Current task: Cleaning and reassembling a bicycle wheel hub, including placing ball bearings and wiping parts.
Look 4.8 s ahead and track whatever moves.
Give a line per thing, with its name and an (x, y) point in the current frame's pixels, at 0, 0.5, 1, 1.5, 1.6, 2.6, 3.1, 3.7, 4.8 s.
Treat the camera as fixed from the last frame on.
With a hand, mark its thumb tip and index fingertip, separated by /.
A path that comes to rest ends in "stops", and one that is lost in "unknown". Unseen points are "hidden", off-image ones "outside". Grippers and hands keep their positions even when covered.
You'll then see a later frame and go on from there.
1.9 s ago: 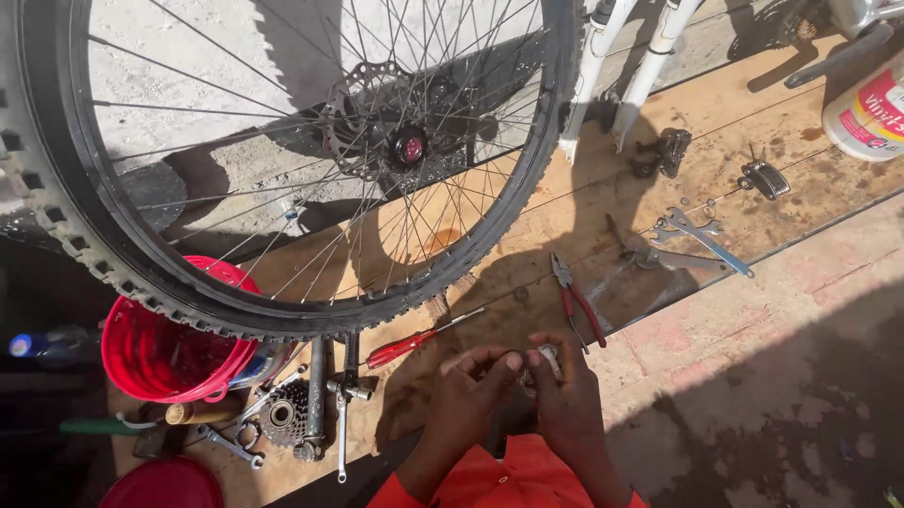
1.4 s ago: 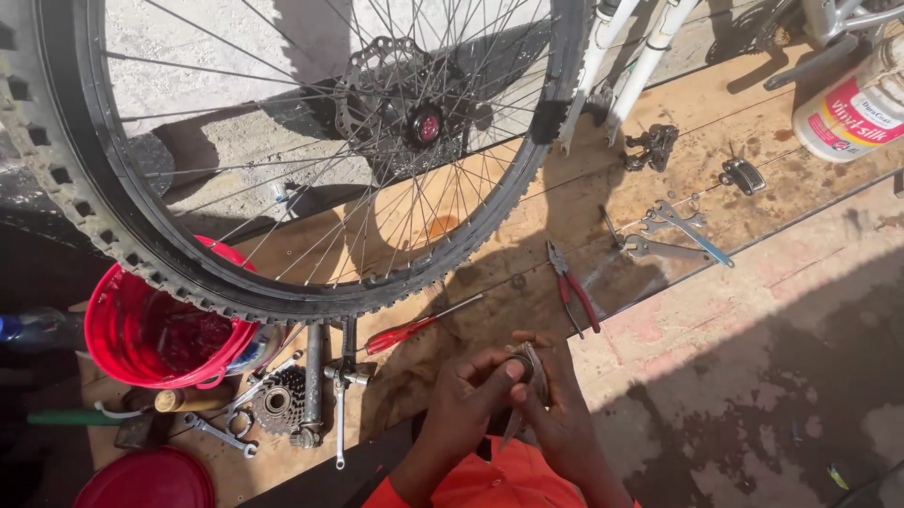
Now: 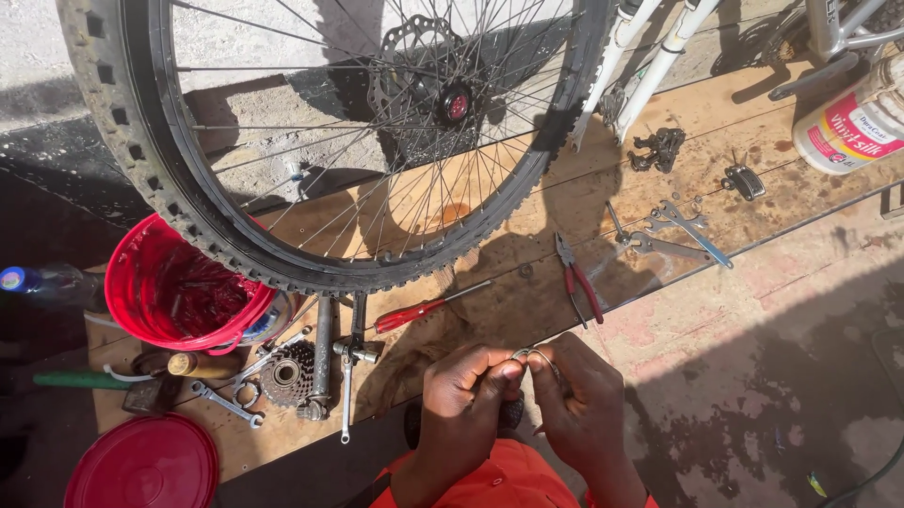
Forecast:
small metal ring: (521, 356) (527, 351) (526, 359) (542, 374) (540, 373) (559, 383) (556, 373) (556, 365) (525, 353)
worn sandpaper strip: (544, 361) (551, 363) (552, 370) (567, 382) (566, 384) (582, 391) (565, 417) (560, 414) (566, 362)
left hand: (512, 362)/(525, 369) (520, 358)/(528, 364) (528, 372)/(517, 373) (500, 396)/(530, 377) (501, 396)/(524, 389) (555, 380)/(554, 399) (544, 374)/(555, 383) (544, 359)/(548, 392) (500, 349)/(533, 365)
right hand: (537, 357)/(528, 369) (542, 359)/(535, 376) (540, 364)/(536, 371) (551, 377)/(547, 381) (548, 378)/(546, 380) (575, 382)/(565, 397) (574, 376)/(559, 384) (579, 368)/(563, 384) (591, 333)/(607, 329)

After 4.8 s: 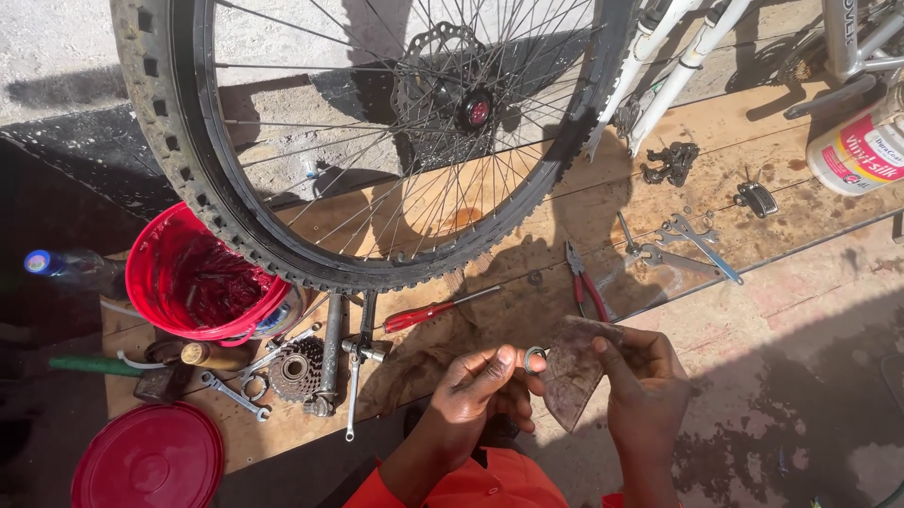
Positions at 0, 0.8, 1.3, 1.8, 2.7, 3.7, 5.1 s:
small metal ring: (535, 358) (520, 351) (521, 353) (520, 341) (534, 349) (418, 374) (456, 326)
worn sandpaper strip: (575, 370) (550, 356) (534, 343) (526, 348) (537, 366) (721, 250) (743, 192)
brown rag: (412, 375) (412, 375) (412, 375) (412, 375) (412, 375) (412, 375) (441, 298)
left hand: (511, 353)/(542, 371) (520, 356)/(506, 338) (512, 351)/(521, 347) (519, 354)/(524, 344) (526, 362)/(526, 348) (418, 373)/(417, 375) (451, 329)/(448, 330)
right hand: (601, 342)/(617, 339) (584, 346)/(593, 337) (535, 356)/(533, 362) (523, 347)/(526, 367) (538, 351)/(539, 373) (747, 239)/(750, 248) (462, 327)/(477, 321)

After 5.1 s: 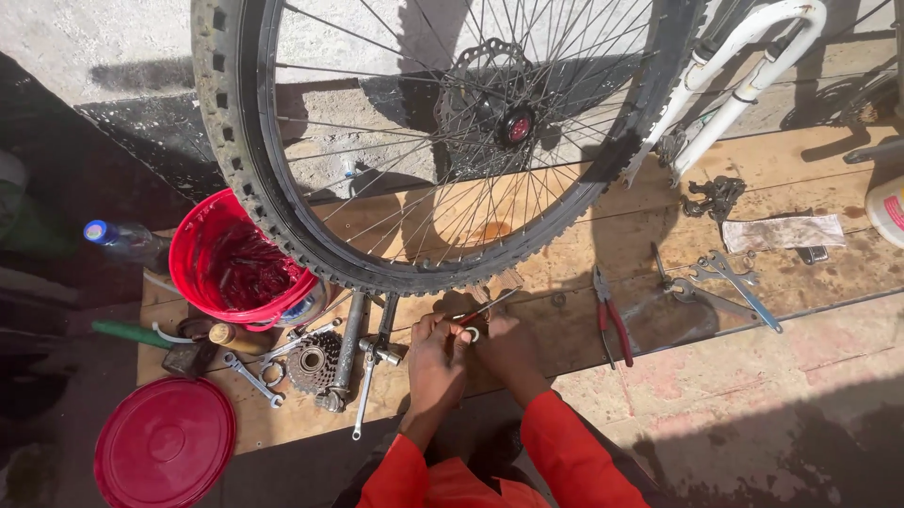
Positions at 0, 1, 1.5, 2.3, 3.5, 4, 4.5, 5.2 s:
small metal ring: (470, 334) (474, 314) (479, 318) hidden hidden (546, 280) (560, 168) (540, 131)
brown rag: (459, 305) (518, 349) (622, 399) (501, 375) (622, 326) (579, 303) hidden hidden
left hand: (465, 336)/(462, 338) (468, 322)/(470, 329) (477, 320)/(476, 331) (474, 368)/(485, 371) (583, 331)/(591, 337) (532, 287)/(535, 288) (544, 180)/(544, 182) (531, 134)/(527, 131)
right hand: (477, 336)/(493, 332) (550, 368)/(538, 367) (670, 366)/(647, 361) (505, 369)/(506, 377) (603, 330)/(597, 334) (580, 324)/(567, 317) (567, 187)/(558, 189) (548, 155)/(546, 159)

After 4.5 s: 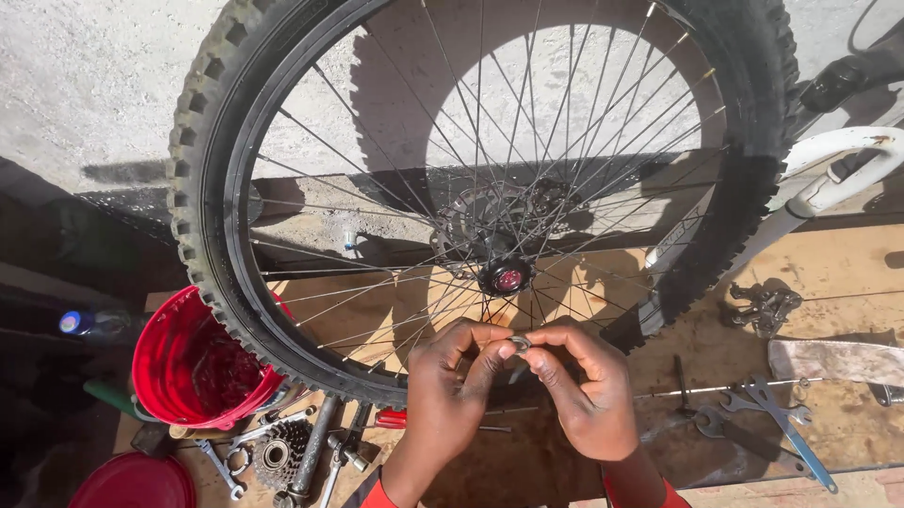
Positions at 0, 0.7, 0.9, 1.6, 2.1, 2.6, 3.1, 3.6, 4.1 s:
small metal ring: (518, 343) (510, 279) (504, 271) stops
left hand: (506, 342)/(509, 338) (490, 293)/(488, 287) (490, 279)/(467, 259) (497, 269)/(481, 248) (501, 268)/(479, 259) (513, 271)/(487, 246) (503, 294)/(485, 245) stops
right hand: (537, 347)/(530, 342) (525, 296)/(524, 295) (519, 286)/(518, 288) (521, 279)/(528, 285) (522, 273)/(581, 254) (516, 273)/(544, 268) (517, 284)/(542, 264) (511, 289)/(509, 287) (508, 288)/(503, 281)

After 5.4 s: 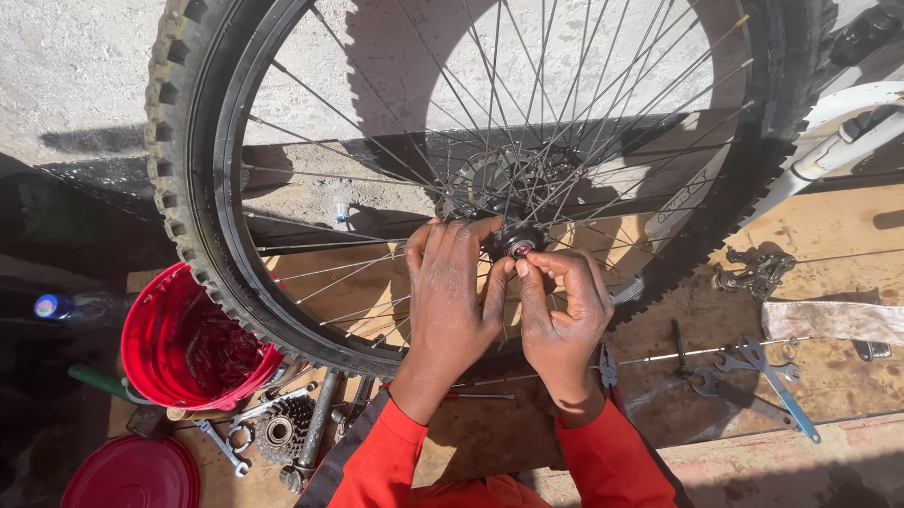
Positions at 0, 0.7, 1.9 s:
right hand: (525, 255)/(529, 253) (524, 246)/(560, 231) (515, 251)/(535, 248)

